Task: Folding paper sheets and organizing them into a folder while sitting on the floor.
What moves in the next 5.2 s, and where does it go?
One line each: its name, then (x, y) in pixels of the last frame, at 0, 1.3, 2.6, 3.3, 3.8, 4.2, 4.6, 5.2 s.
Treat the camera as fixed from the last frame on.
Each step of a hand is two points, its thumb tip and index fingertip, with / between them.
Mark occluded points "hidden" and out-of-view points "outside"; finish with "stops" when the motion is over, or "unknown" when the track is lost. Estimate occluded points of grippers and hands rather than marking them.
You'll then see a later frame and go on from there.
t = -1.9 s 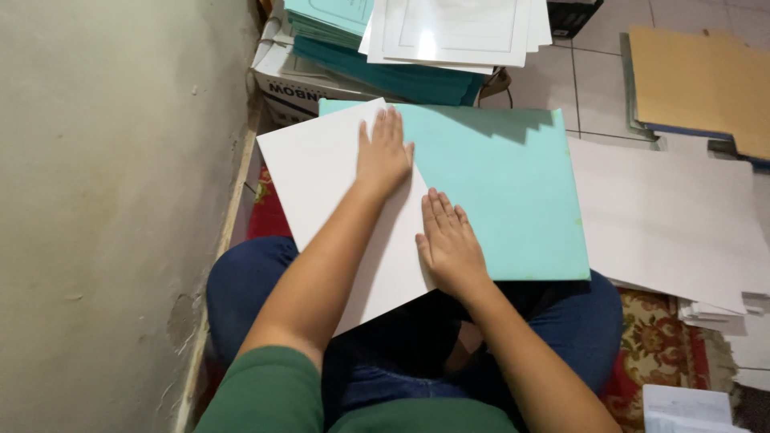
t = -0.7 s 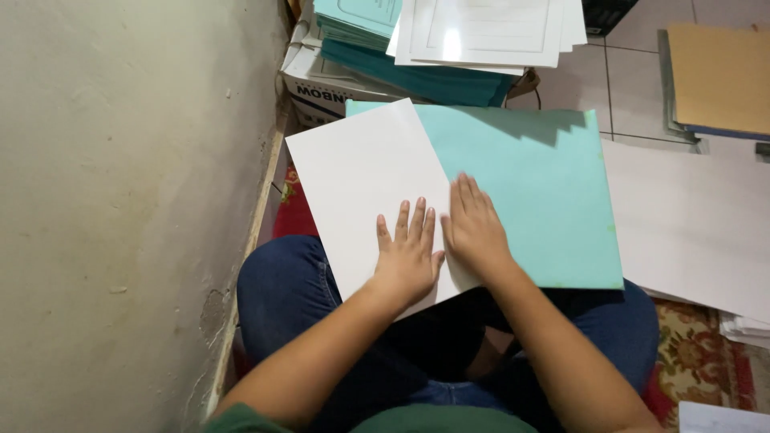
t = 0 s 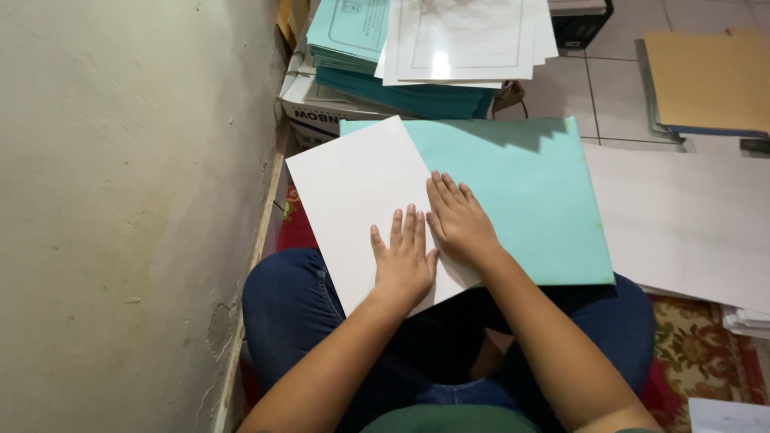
folded white printed sheet: (383, 219) (384, 222) (470, 157) (458, 33) (475, 32) (414, 56) stops
left hand: (437, 249)/(420, 216) (421, 303)/(428, 268) (474, 303)/(461, 302) (443, 226)/(446, 220) (442, 225)/(448, 221) (443, 228)/(447, 219) (440, 232)/(447, 222) (574, 215)/(563, 218)
right hand: (427, 213)/(427, 184) (482, 243)/(472, 214) (486, 262)/(473, 281) (486, 74)/(481, 76) (498, 58)/(496, 73) (520, 243)/(511, 232) (512, 273)/(501, 262) (632, 244)/(629, 239)

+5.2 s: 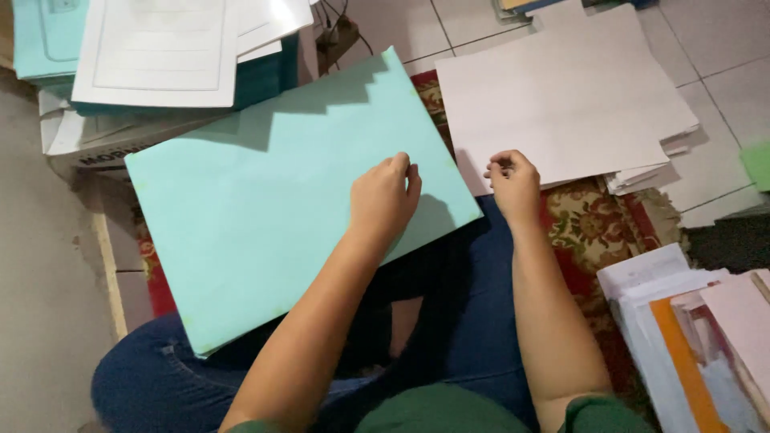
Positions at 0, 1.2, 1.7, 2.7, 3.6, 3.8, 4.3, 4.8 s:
left hand: (412, 172)/(403, 180) (416, 157)/(412, 167) (417, 159)/(415, 169) (418, 157)/(414, 169) (419, 158)/(415, 170) (419, 159)/(415, 170) (420, 158)/(415, 169) (410, 159)/(420, 169)
right hand: (496, 166)/(492, 161) (479, 172)/(482, 163) (479, 168)/(478, 150) (487, 165)/(473, 152) (482, 164)/(470, 154) (482, 166)/(470, 154) (477, 170)/(477, 159) (539, 140)/(534, 121)

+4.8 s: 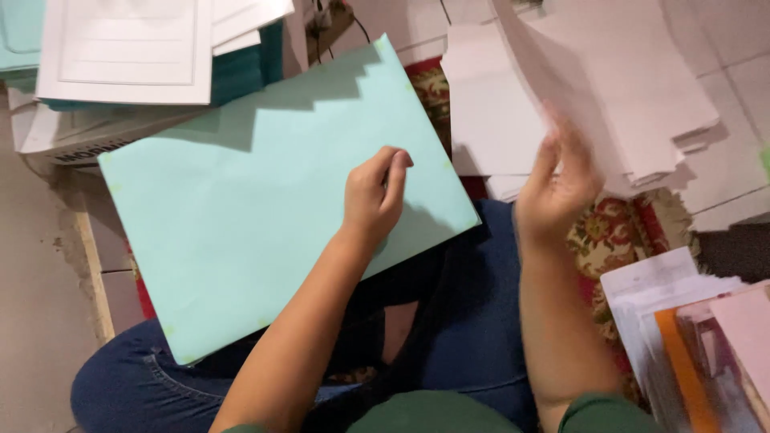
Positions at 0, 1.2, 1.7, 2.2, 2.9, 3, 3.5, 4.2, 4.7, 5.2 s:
large white printed sheet: (571, 90) (288, 236) (224, 265) (167, 304) (152, 302) (156, 301) (163, 297) (172, 295) (173, 287) (169, 301)
left hand: (398, 162)/(409, 172) (160, 295)/(121, 261) (167, 305)/(138, 274) (148, 320)/(140, 295) (233, 219)/(216, 188) (225, 206)/(210, 174) (194, 208)/(172, 179) (198, 212)/(175, 180) (213, 169)/(193, 143) (200, 201)/(179, 173)
right hand: (540, 144)/(536, 122) (470, 235)/(493, 203) (354, 242)/(334, 246) (287, 289)/(271, 251) (257, 297)/(237, 259) (255, 299)/(238, 257) (264, 284)/(259, 237) (266, 267)/(253, 227) (274, 277)/(260, 238) (274, 278)/(260, 237)

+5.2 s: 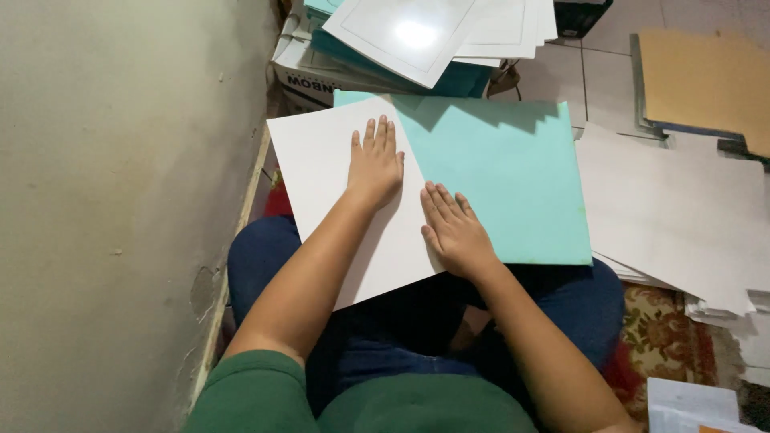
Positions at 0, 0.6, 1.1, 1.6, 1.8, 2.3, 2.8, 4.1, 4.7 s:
left hand: (401, 149)/(390, 124) (393, 158)/(385, 130) (393, 154)/(386, 127) (407, 119)/(394, 102) (409, 148)/(396, 122) (390, 164)/(386, 134) (397, 161)/(386, 132) (419, 148)/(405, 119) (401, 140)/(388, 115)
right hand: (422, 228)/(422, 195) (400, 170)/(398, 139) (415, 200)/(411, 167) (433, 252)/(428, 216) (432, 249)/(427, 214) (395, 145)/(396, 118) (410, 180)/(411, 151) (424, 243)/(423, 209) (421, 224)/(427, 191)

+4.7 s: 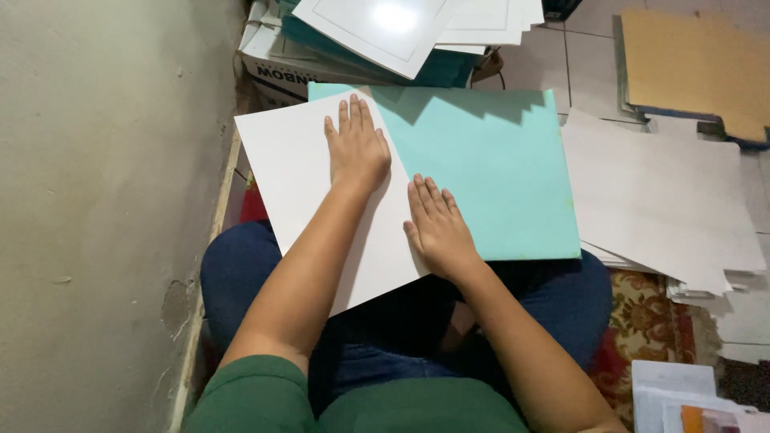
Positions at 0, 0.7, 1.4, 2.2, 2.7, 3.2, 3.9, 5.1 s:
large white printed sheet: (337, 198) (331, 196) (342, 200) (405, 141) (482, 20) (483, 9) hidden hidden
stack of folded white printed sheets: (484, 20) (484, 20) (484, 20) (484, 20) (484, 20) (484, 20) outside (472, 180)
left hand: (380, 131)/(365, 103) (394, 101)/(375, 71) (373, 286)/(390, 254) (393, 235)/(376, 209) (394, 95)/(387, 102) (450, 14)/(448, 28) (434, 53)/(439, 57) (293, 243)/(292, 206)
right hand: (405, 220)/(410, 184) (410, 230)/(418, 192) (436, 216)/(422, 199) (490, 222)/(501, 179) (509, 70)/(512, 58) (537, 8)/(546, 10) outside (579, 213)/(602, 196)

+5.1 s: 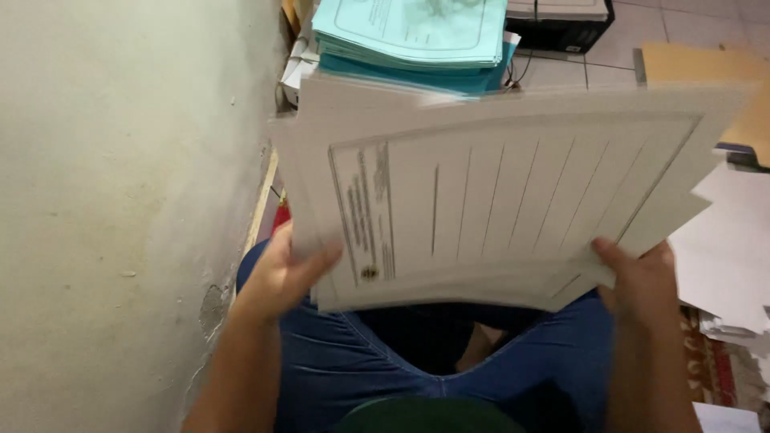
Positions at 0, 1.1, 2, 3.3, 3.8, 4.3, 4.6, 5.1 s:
stack of folded white printed sheets: (493, 198) (488, 192) (467, 187) (493, 186) (470, 138) (442, 16) (446, 28) (450, 18)
left hand: (331, 251)/(330, 219) (385, 200)/(374, 192) (390, 192)/(370, 188) (382, 204)/(374, 182) (352, 128)/(373, 122) (404, 124)/(411, 136) (405, 130)/(412, 139) (480, 190)/(486, 174)
right hand: (598, 236)/(622, 221) (551, 227)/(557, 213) (394, 211)/(405, 176) (552, 235)/(565, 231) (566, 200)/(563, 166) (519, 24)/(519, 11) (523, 40)/(523, 30) (504, 215)/(499, 207)

